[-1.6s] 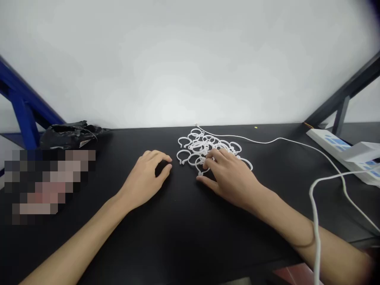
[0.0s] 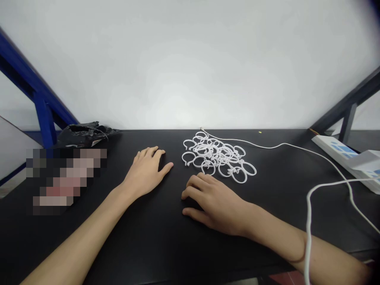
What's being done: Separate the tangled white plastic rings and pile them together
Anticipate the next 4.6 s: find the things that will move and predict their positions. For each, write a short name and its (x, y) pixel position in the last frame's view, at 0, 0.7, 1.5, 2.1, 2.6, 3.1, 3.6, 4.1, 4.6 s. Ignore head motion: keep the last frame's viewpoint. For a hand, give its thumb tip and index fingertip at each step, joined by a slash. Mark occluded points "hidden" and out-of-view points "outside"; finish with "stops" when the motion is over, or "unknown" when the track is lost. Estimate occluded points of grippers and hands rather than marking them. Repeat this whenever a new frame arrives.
white plastic ring: (208, 167) (206, 167) (189, 180) (172, 166) (133, 149) stops
white plastic ring: (189, 158) (189, 158) (189, 158) (189, 158) (190, 164) (188, 170) (184, 173) (143, 155) (135, 156)
white plastic ring: (199, 161) hidden hidden hidden hidden hidden hidden (203, 168) (187, 178)
left hand: (170, 162)/(164, 153) (169, 163)/(164, 153) (197, 185)/(195, 169) (180, 169)/(173, 160) (177, 167)/(179, 151) (189, 177)/(192, 159) (188, 178)/(188, 164) (153, 153)/(148, 138) (191, 183)/(193, 170)
right hand: (184, 212)/(183, 200) (205, 174)/(201, 175) (198, 179)/(191, 174) (198, 169)/(195, 158) (189, 169)/(189, 169) (190, 174)/(188, 168) (193, 171)/(190, 167) (206, 174)/(204, 174) (195, 180)/(190, 176)

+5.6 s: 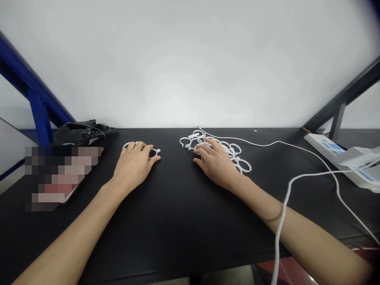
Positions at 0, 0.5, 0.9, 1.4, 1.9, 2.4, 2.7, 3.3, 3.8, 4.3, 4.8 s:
white plastic ring: hidden (196, 148) (179, 158) (177, 167) (182, 167) (184, 172) (185, 177) (135, 145) stops
white plastic ring: (186, 142) (186, 142) (186, 142) (186, 142) (186, 142) (186, 142) (186, 142) (183, 142) (181, 158) (180, 165) (178, 166)
white plastic ring: hidden hidden (190, 137) (190, 137) (190, 137) (190, 137) (190, 137) (186, 144) (184, 150) (178, 170) (178, 170)
left hand: (158, 155)/(153, 148) (154, 152)/(151, 141) (186, 170)/(182, 148) (182, 171)/(187, 159) (179, 167)/(182, 164) (190, 179)/(184, 165) (191, 184)/(189, 176) (144, 144)/(137, 137) (181, 171)/(183, 155) (184, 171)/(187, 156) (189, 174)/(185, 160)
right hand: (195, 158)/(194, 152) (193, 160)/(189, 159) (185, 178)/(177, 168) (185, 178)/(178, 171) (190, 169)/(188, 170) (189, 170)/(187, 172) (189, 171)/(187, 176) (189, 150)/(181, 149) (185, 166)/(184, 170) (185, 162)/(185, 163) (186, 159)/(188, 166)

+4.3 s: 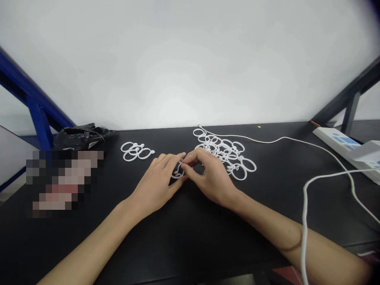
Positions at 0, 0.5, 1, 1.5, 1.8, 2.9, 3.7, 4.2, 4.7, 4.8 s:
white plastic ring: (179, 168) (177, 170) (136, 140) (138, 143) stops
white plastic ring: (177, 173) (177, 173) (185, 169) (186, 171) (185, 170) (182, 156) (183, 169) (150, 146) stops
left hand: (185, 174)/(187, 157) (189, 177)/(185, 162) (146, 138)/(137, 138) (144, 141)/(134, 140) (140, 140)/(136, 141) (181, 165)/(183, 143) (188, 177)/(188, 163) (159, 149)/(152, 141) (154, 150)/(148, 139) (155, 151)/(149, 139)
right hand: (184, 165)/(184, 166) (186, 162)/(188, 169) (182, 169)/(180, 159) (182, 175)/(182, 166) (182, 179)/(181, 170) (187, 165)/(185, 166) (186, 164)/(188, 170) (201, 151)/(206, 141) (204, 154)/(207, 146) (205, 152)/(205, 146)

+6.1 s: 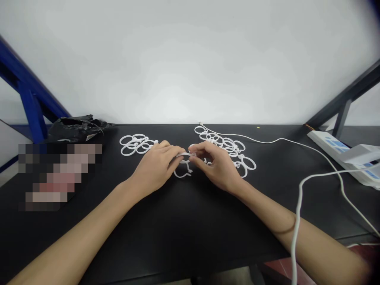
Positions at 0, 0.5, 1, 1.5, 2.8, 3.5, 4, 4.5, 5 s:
white plastic ring: (185, 156) (183, 154) (183, 154) (183, 154) (182, 158) (143, 141) (137, 145) hidden hidden
white plastic ring: hidden hidden hidden hidden hidden (203, 149) (197, 143) (188, 155) (184, 161)
left hand: (183, 157)/(186, 155) (183, 153)/(179, 155) (182, 157)/(176, 158) (184, 156)/(179, 157) (189, 165)/(185, 152) (149, 145)/(146, 135) (142, 149)/(143, 139) (183, 165)/(184, 140) (187, 169)/(186, 156)
right hand: (191, 158)/(190, 151) (185, 165)/(189, 148) (194, 157)/(192, 144) (200, 151)/(198, 143) (192, 155)/(189, 146) (197, 157)/(198, 157) (200, 148)/(198, 150) (192, 162)/(194, 154) (192, 162)/(184, 160)

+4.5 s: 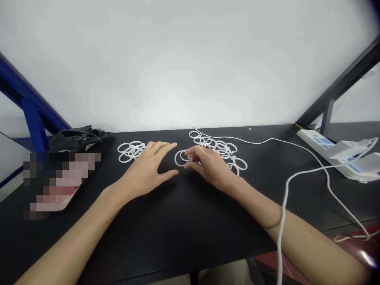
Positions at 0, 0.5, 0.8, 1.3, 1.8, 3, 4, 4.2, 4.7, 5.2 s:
white plastic ring: (182, 158) (177, 165) (178, 167) (163, 156) (145, 149) hidden hidden hidden hidden hidden
white plastic ring: (186, 155) (186, 155) (186, 155) (186, 155) (186, 156) (179, 162) (177, 169) (178, 169) (177, 168) (137, 152)
left hand: (177, 169)/(177, 145) (182, 172)/(180, 160) (183, 174)/(181, 165) (168, 159)/(166, 148) (151, 151)/(149, 138) (181, 170)/(181, 154) (182, 176)/(180, 163) (182, 175)/(181, 164) (181, 174)/(180, 164) (138, 157)/(140, 145)
right hand: (186, 165)/(187, 157) (185, 165)/(178, 164) (185, 165)/(179, 168) (189, 163)/(192, 152) (191, 160)/(190, 161) (183, 168)/(179, 157) (182, 165)/(181, 166) (182, 166)/(181, 166) (184, 165)/(178, 164) (198, 157)/(204, 150)

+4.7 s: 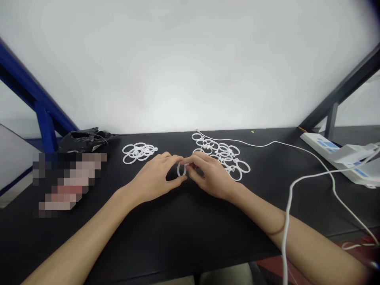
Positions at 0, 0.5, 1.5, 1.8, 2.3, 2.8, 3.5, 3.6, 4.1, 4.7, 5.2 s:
white plastic ring: (182, 169) (142, 154) hidden hidden hidden hidden hidden hidden hidden hidden hidden
white plastic ring: hidden (199, 154) (184, 162) (178, 169) (180, 169) (168, 157) (150, 156) (150, 156) hidden hidden hidden
white plastic ring: hidden hidden hidden hidden hidden hidden hidden hidden (199, 156) (187, 159) (183, 160)
left hand: (185, 176)/(183, 166) (143, 158)/(144, 147) (181, 172)/(183, 152) (184, 176)/(185, 166) (186, 178)/(182, 164) (173, 161)/(170, 150) (154, 159)/(151, 147) (154, 160)/(151, 147) (172, 166)/(171, 153) (180, 167)/(179, 158) (181, 166)/(176, 169)
right hand: (188, 167)/(182, 166) (201, 159)/(207, 152) (194, 162)/(191, 163) (187, 168)/(185, 166) (188, 169)/(184, 169) (189, 164)/(185, 152) (198, 161)/(204, 152) (199, 161)/(203, 153) (200, 160)/(201, 158) (193, 156)/(191, 157) (190, 163)/(186, 157)

